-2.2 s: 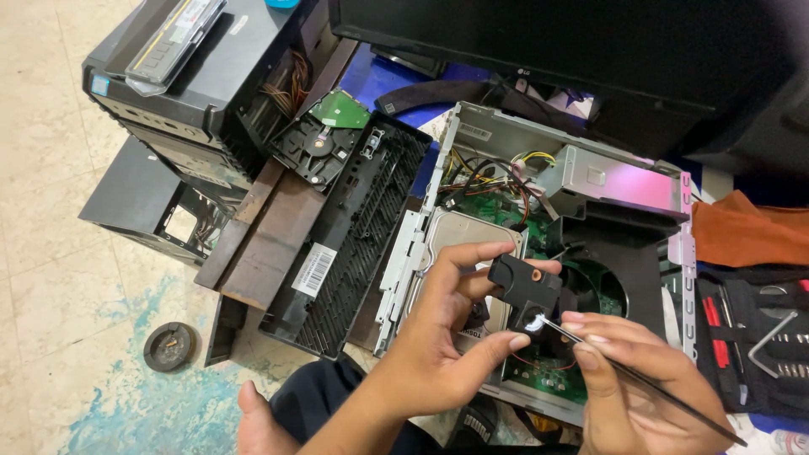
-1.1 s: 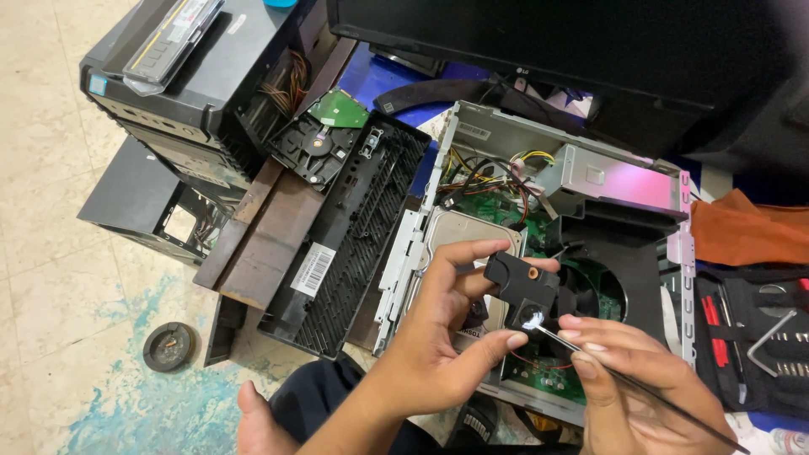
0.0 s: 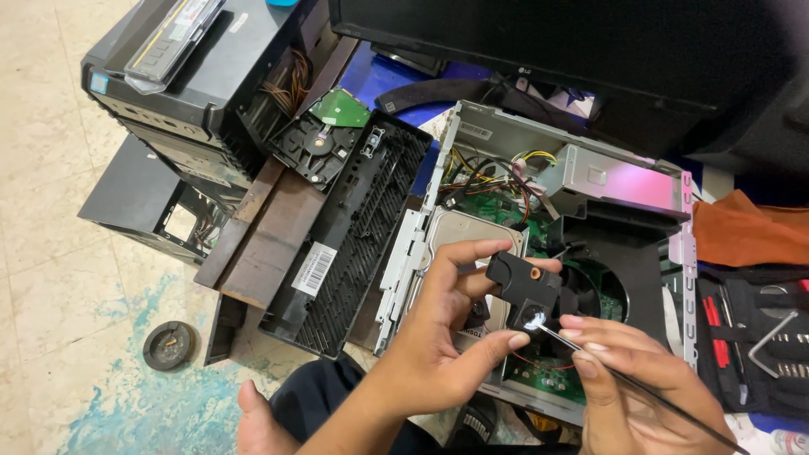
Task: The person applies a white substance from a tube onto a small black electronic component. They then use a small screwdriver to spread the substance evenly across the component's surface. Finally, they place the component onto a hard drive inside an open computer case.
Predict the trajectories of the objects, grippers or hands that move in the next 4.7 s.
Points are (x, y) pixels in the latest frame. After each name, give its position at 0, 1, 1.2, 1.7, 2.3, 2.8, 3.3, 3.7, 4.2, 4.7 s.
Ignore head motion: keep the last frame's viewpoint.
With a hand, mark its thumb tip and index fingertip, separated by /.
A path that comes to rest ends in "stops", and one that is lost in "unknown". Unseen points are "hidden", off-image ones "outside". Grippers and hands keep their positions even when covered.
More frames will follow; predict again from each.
black tweezers: (641, 389) (644, 386) (641, 388) (637, 393) (640, 392) (648, 388) (649, 384) (650, 383) (651, 385) (665, 387)
right hand: (589, 348)/(589, 351) (591, 348)/(591, 348) (588, 344)/(581, 349) (586, 353)/(583, 355) (589, 351)/(585, 351) (599, 349)/(599, 349) (595, 344)/(599, 350) (595, 337)/(599, 348) (597, 342)/(589, 348) (614, 347)/(607, 348)

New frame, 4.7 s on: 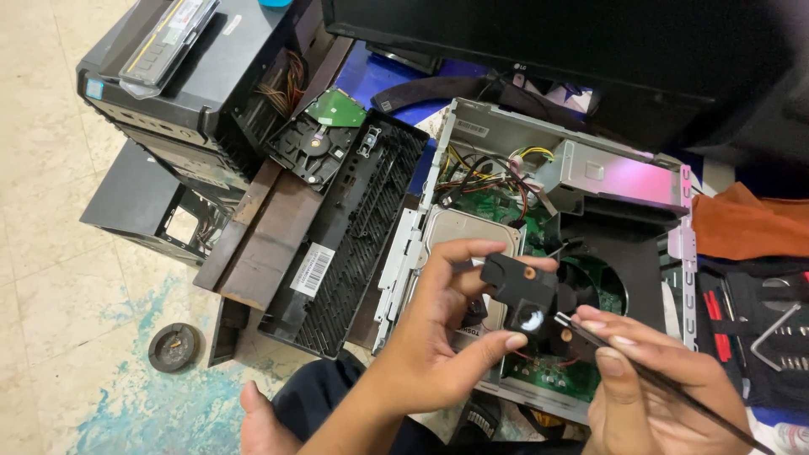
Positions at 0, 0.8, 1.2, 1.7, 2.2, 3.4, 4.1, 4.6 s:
small black speaker component: (527, 298) (445, 290) (452, 293) (464, 284) stops
black tweezers: (662, 383) (719, 403) (702, 401) outside outside outside outside (602, 355)
left hand: (524, 336)/(505, 258) (440, 314)/(419, 238) (451, 319)/(439, 226) (471, 331)/(436, 232) outside (587, 446)/(584, 388) outside (597, 361)/(593, 345)
right hand: (610, 343)/(604, 344) (668, 366)/(678, 355) (651, 367)/(667, 352) (790, 402)/(804, 391) (777, 219)/(791, 217) outside outside/(787, 416) outside

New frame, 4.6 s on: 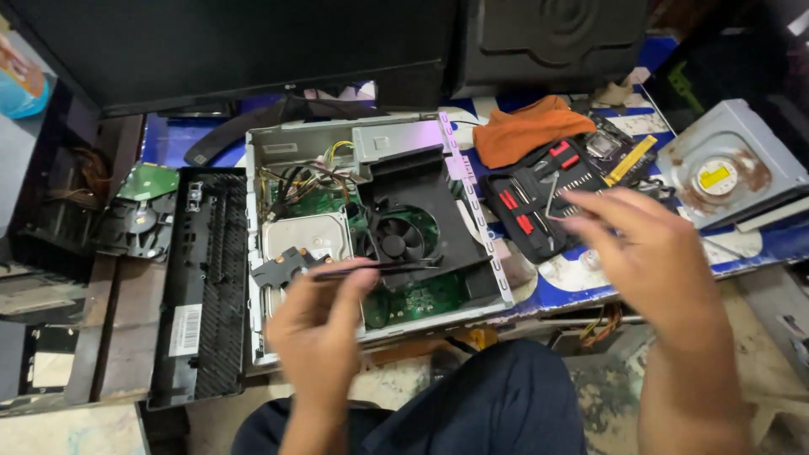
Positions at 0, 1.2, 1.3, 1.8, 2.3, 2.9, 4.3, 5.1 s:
black tweezers: (373, 269) (294, 282) (294, 278) (330, 279) (359, 298) (383, 296) hidden hidden
orange cloth: (528, 131) (528, 131) (528, 131) (528, 131) (528, 131) (528, 131) (508, 139) (539, 125)
left hand: (372, 274)/(364, 266) (287, 282)/(285, 284) (286, 280)/(282, 283) (322, 278)/(322, 282) (354, 293)/(357, 296) (390, 305)/(381, 294) (444, 327)/(415, 318) (436, 334)/(404, 306)
right hand: (567, 228)/(564, 195) (458, 270)/(445, 270) (441, 256)/(435, 253) (561, 282)/(566, 280) (492, 308)/(495, 295) (529, 277)/(531, 269) (522, 134)/(504, 123) (495, 158)/(493, 157)

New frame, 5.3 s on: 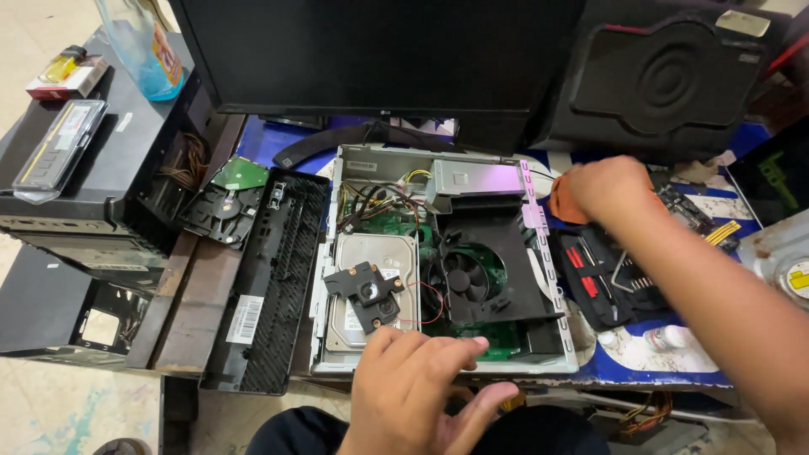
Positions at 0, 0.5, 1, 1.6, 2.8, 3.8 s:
black tweezers: hidden hidden hidden hidden (499, 369) (507, 400)
orange cloth: (575, 200) (597, 192) (598, 194) (595, 193) (584, 224) (584, 224)
left hand: (517, 387)/(478, 347) (508, 384)/(469, 338) (499, 378)/(460, 329) (493, 375)/(450, 322) (484, 377)/(494, 363) (499, 408)/(493, 387)
right hand: (586, 195)/(586, 187) (618, 193)/(613, 200) (651, 186)/(652, 182) (618, 202)/(626, 200) (576, 364)/(557, 370) (520, 407)/(524, 405)

